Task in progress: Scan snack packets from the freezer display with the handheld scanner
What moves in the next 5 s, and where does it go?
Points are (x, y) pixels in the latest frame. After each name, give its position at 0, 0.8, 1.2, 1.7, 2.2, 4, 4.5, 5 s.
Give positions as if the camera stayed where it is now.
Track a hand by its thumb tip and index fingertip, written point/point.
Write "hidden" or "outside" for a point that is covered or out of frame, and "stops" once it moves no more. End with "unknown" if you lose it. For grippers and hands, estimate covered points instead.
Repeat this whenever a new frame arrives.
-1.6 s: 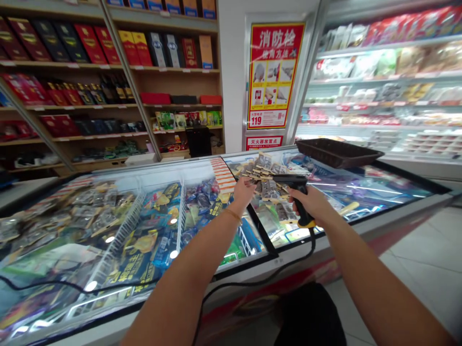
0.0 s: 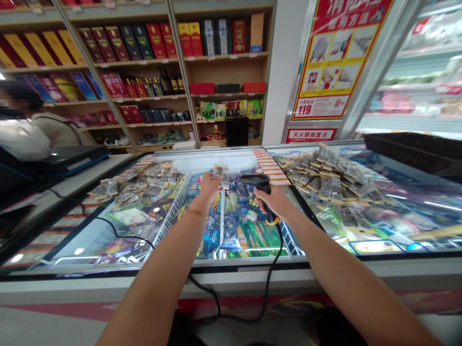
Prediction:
black and yellow corded barcode scanner: (262, 187) (259, 189) (260, 190) (344, 204) (405, 220) (290, 185) (353, 192) (280, 185)
small clear snack packet with tan edges: (222, 177) (220, 174) (220, 174) (284, 174) (335, 187) hidden hidden hidden
left hand: (223, 178)/(217, 176) (224, 176)/(217, 177) (223, 176)/(217, 177) (285, 177)/(276, 176) (333, 185)/(327, 180) unknown
right hand: (251, 192)/(259, 193) (250, 196)/(257, 199) (251, 194)/(258, 197) (323, 200)/(333, 208) (380, 212)/(384, 221) (274, 187)/(284, 191) (332, 193)/(341, 199) (266, 191)/(275, 193)

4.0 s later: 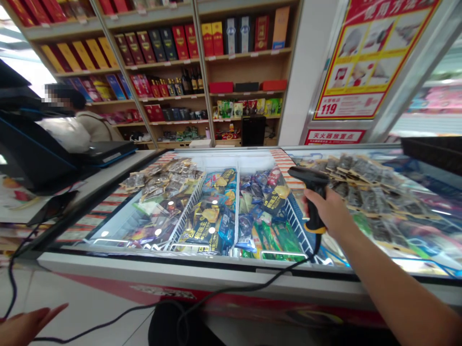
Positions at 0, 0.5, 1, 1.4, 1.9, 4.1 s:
black and yellow corded barcode scanner: (315, 188) (389, 201) (303, 188) (305, 191) (302, 192) (313, 194)
small clear snack packet with tan edges: hidden hidden hidden hidden (207, 191) (264, 176)
right hand: (297, 189)/(307, 194) (363, 201)/(373, 208) (288, 194)/(296, 196) (291, 195)/(298, 196) (290, 196)/(299, 197) (300, 198)/(308, 202)

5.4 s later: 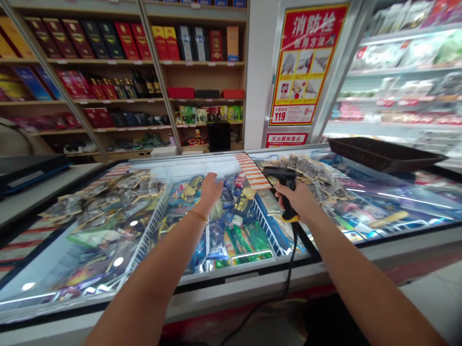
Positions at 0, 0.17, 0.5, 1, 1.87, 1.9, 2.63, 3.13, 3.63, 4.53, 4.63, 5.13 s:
black and yellow corded barcode scanner: (286, 185) (252, 179) (233, 185) (232, 192) (225, 198) (225, 198) (227, 197) (285, 178) (351, 183) (222, 188) (221, 192) (226, 196)
small clear snack packet with tan edges: hidden hidden hidden (173, 188) (192, 181) (192, 181) (193, 182) (230, 180) (286, 186) hidden hidden hidden
left hand: (220, 182)/(218, 177) (184, 185)/(177, 179) (160, 189)/(153, 185) (183, 182)/(175, 185) (194, 185)/(187, 183) (194, 185)/(187, 183) (194, 185)/(187, 183) (230, 181)/(221, 177) (289, 188)/(286, 184) (155, 194)/(145, 191) (157, 195)/(146, 193) (150, 197)/(142, 197)
right hand: (271, 185)/(279, 187) (239, 181)/(247, 183) (220, 188)/(229, 190) (222, 196)/(230, 195) (217, 207)/(223, 206) (217, 207)/(223, 206) (218, 205)/(225, 206) (271, 180)/(280, 184) (331, 181)/(339, 186) (211, 192)/(218, 193) (211, 196)/(217, 197) (215, 202)/(222, 202)

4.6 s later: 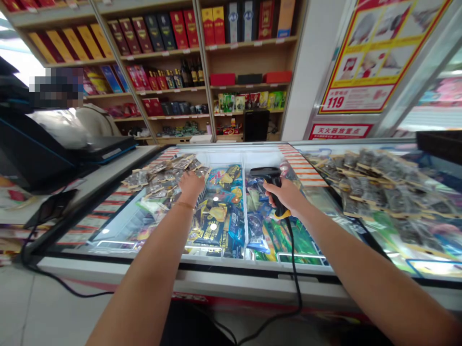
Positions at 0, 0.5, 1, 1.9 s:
right hand: (260, 185)/(267, 187) (264, 191)/(271, 192) stops

